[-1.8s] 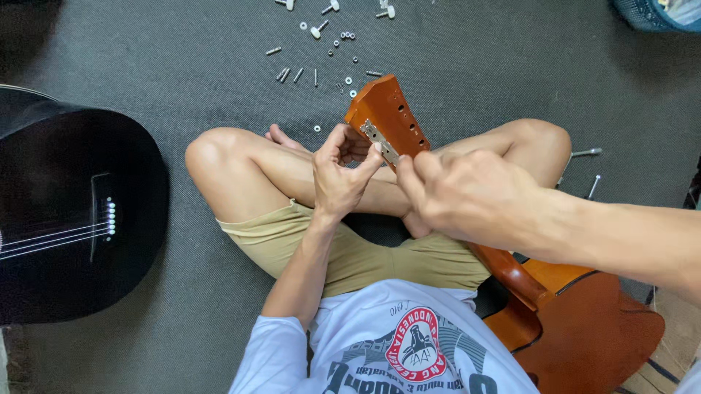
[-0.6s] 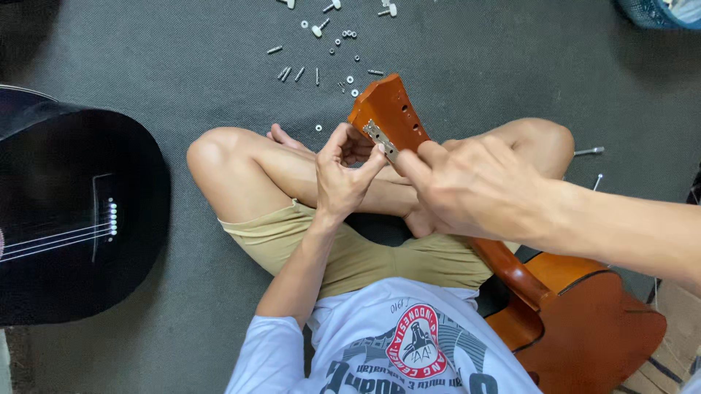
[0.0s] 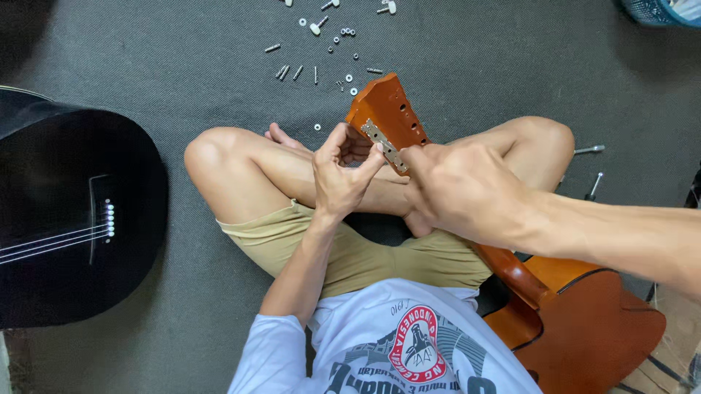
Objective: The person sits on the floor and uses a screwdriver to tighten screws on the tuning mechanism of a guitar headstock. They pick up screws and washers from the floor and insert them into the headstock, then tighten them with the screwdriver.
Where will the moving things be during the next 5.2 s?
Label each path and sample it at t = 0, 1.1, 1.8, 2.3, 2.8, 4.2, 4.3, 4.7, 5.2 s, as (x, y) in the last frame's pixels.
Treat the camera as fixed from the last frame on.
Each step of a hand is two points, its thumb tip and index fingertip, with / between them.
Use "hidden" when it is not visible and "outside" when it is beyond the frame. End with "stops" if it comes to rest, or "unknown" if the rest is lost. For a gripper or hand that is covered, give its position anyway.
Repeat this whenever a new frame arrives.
orange-brown acoustic guitar: (512, 273) (514, 271) (514, 271) (514, 270) (513, 272) (514, 274) (510, 265) (504, 258) (494, 251)
thin red-handled screwdriver: hidden hidden hidden hidden hidden hidden hidden (477, 75) (462, 81)
left hand: (379, 143)/(368, 147) (379, 146)/(372, 142) (378, 142)/(370, 140) (381, 145)/(378, 141) (381, 144)/(376, 142) (381, 145)/(376, 140) (385, 145)/(379, 138) (388, 140)/(377, 139) (327, 70)/(329, 79)
right hand: (415, 188)/(422, 172) (420, 218)/(426, 167) (416, 179)/(423, 160) (415, 185)/(426, 165) (419, 185)/(426, 161) (422, 180)/(418, 176) (439, 173)/(439, 177) (480, 74)/(471, 65) (464, 80)/(455, 84)

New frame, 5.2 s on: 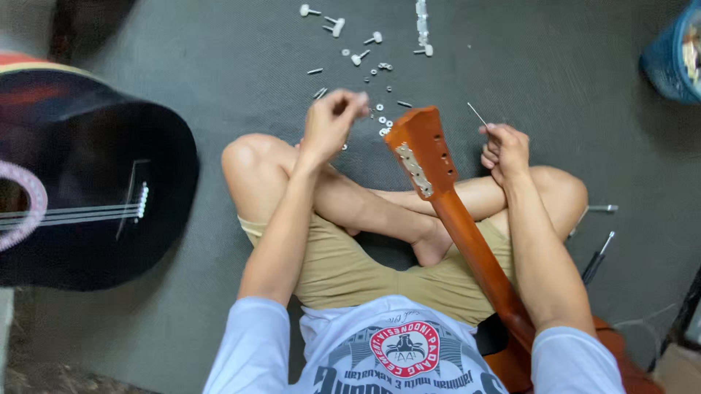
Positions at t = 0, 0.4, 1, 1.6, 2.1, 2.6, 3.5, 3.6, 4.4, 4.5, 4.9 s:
thin red-handled screwdriver: (486, 126) (489, 124) (486, 123) (491, 124) (522, 95) (442, 234) (444, 224) (442, 225) (459, 220) (459, 218) (456, 211)
tiny metal screw: hidden hidden hidden hidden hidden (376, 211) (386, 203) (388, 204) (419, 188) stops
left hand: (365, 98)/(365, 106) (367, 113)/(365, 112) (373, 115)/(366, 116) (368, 112)/(363, 112) (327, 135)/(324, 127) (369, 202)/(374, 198) (383, 201)/(384, 197) (387, 204)/(390, 199) (416, 204)/(423, 188) (418, 209)/(425, 186) (400, 215)/(424, 187)
right hand: (489, 125)/(480, 127) (490, 121)/(485, 131) (486, 122)/(482, 129) (490, 121)/(485, 127) (522, 99)/(514, 90) (461, 246)/(446, 243) (468, 243)/(444, 234) (461, 244)/(443, 231) (470, 236)/(460, 225) (470, 233)/(459, 224) (467, 226)/(462, 220)

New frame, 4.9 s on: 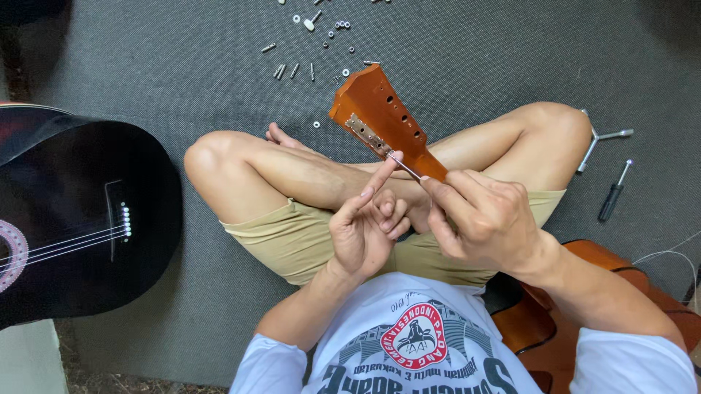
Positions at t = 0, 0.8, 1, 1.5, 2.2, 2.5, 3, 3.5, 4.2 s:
orange-brown acoustic guitar: (531, 293) (531, 293) (531, 293) (531, 293) (512, 283) (514, 285) (513, 279) stops
thin red-handled screwdriver: (423, 181) (410, 175) (409, 174) (409, 168) (412, 171) (409, 172) (413, 171) (418, 170) (413, 166)
left hand: (370, 194)/(396, 157) (355, 182)/(398, 157) (356, 181)/(397, 157) (367, 173)/(365, 156) (384, 157)/(375, 148) (386, 154)/(375, 148) (385, 154)/(376, 150) (383, 154)/(375, 156) (386, 153)/(376, 146)
right hand: (437, 196)/(431, 190) (412, 195)/(425, 195) (413, 194)/(427, 196) (423, 191)/(431, 187) (432, 186)/(439, 191) (428, 184)/(434, 195) (430, 176)/(438, 185) (426, 175)/(442, 184) (447, 181)/(442, 177)

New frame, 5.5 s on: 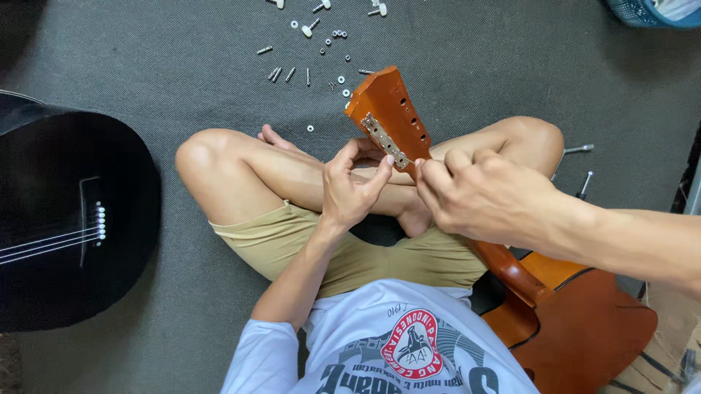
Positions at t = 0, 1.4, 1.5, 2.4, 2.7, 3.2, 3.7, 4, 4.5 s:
orange-brown acoustic guitar: (509, 271) (499, 273) (498, 272) (503, 275) (502, 273) (500, 267) (486, 262) (478, 261) (477, 270)
left hand: (389, 158)/(382, 154) (391, 153)/(381, 149) (389, 154)/(378, 157) (393, 152)/(383, 149) (392, 155)/(382, 160) (391, 156)/(387, 151) (395, 155)/(396, 146) stops
right hand: (450, 184)/(427, 164) (440, 191)/(438, 176) (443, 182)/(424, 164) (448, 187)/(428, 173) (446, 190)/(417, 163) (452, 179)/(428, 154) (450, 176)/(423, 151) (436, 170)/(420, 157) (447, 177)/(422, 162)

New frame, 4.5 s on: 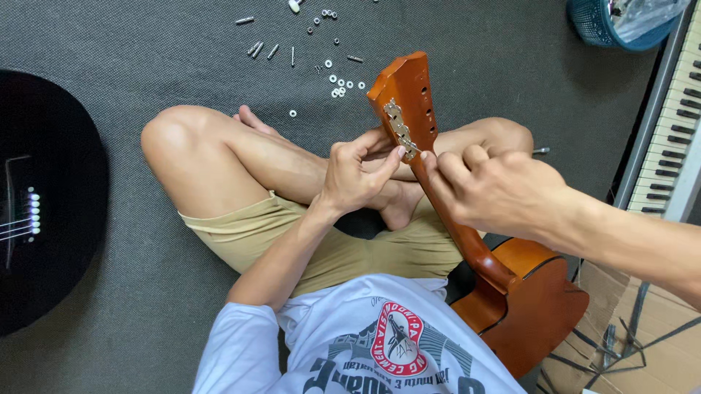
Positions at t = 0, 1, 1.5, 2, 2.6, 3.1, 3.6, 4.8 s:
thin red-handled screwdriver: (423, 154) (437, 155) (417, 153) (443, 162) (421, 154) (431, 155) (418, 153) (419, 154)
left hand: (401, 151)/(404, 136) (405, 146)/(400, 135) (403, 147)/(397, 134) (404, 150)/(398, 138) (403, 147)/(397, 142) (405, 148)/(399, 135) (402, 147)/(392, 143) (395, 148)/(389, 143)
right hand: (455, 171)/(431, 154) (473, 189)/(461, 164) (443, 168)/(428, 148) (445, 177)/(451, 163) (447, 170)/(427, 152) (450, 176)/(454, 172) (444, 180)/(432, 160) (431, 174)/(431, 171)

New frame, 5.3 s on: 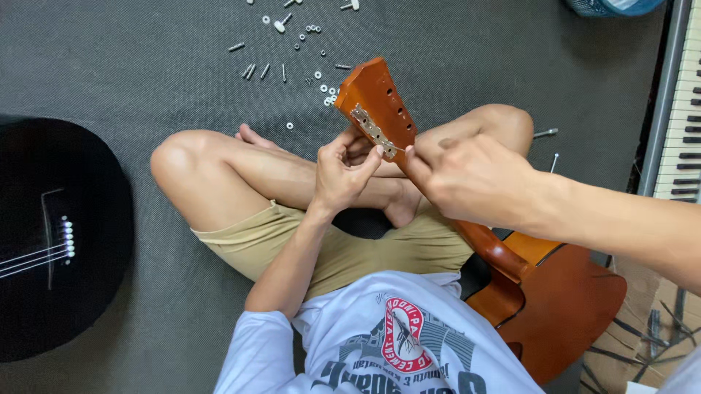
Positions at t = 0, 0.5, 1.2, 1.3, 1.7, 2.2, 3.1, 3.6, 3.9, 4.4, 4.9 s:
orange-brown acoustic guitar: (499, 255) (479, 246) (514, 249) (527, 249) (564, 253) (534, 225) (465, 131) stops
thin red-handled screwdriver: (407, 151) (396, 148) (442, 131) (460, 102) (437, 81) (440, 73) outside outside outside (460, 84) (451, 121)
metal tuner plate: hidden hidden outside outside outside outside outside outside outside (467, 28) (542, 76)
left hand: (382, 149)/(378, 132) (381, 147)/(374, 141) (380, 152)/(375, 135) (380, 154)/(378, 130) (388, 139)/(378, 129) (383, 146)/(378, 136) (307, 78)/(314, 78) (309, 57)/(313, 53) (310, 59)/(315, 54) (322, 68)/(318, 60) (247, 92)/(322, 49)
right hand: (436, 169)/(428, 164) (420, 164)/(421, 165) (460, 139)/(438, 132) (477, 113)/(458, 104) (439, 78)/(432, 72) (443, 71)/(432, 68) outside outside outside (438, 96)/(446, 79) (423, 132)/(424, 115)

